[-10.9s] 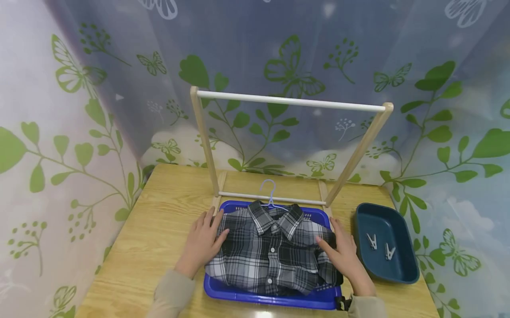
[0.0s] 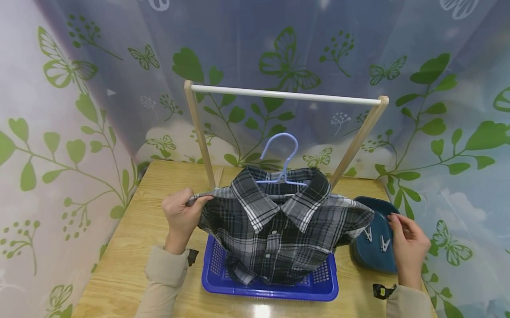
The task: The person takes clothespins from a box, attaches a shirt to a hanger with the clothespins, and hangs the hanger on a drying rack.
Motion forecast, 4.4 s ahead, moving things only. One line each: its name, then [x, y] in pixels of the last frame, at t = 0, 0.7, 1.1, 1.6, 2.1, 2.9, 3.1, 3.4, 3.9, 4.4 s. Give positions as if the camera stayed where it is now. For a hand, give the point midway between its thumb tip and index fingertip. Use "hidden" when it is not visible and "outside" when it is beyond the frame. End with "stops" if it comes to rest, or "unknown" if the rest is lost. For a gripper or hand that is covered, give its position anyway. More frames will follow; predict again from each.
right hand: [386, 211] [382, 217] [376, 219] [371, 221] [368, 223] [366, 224] [364, 224] [363, 224] [359, 226] [359, 227]

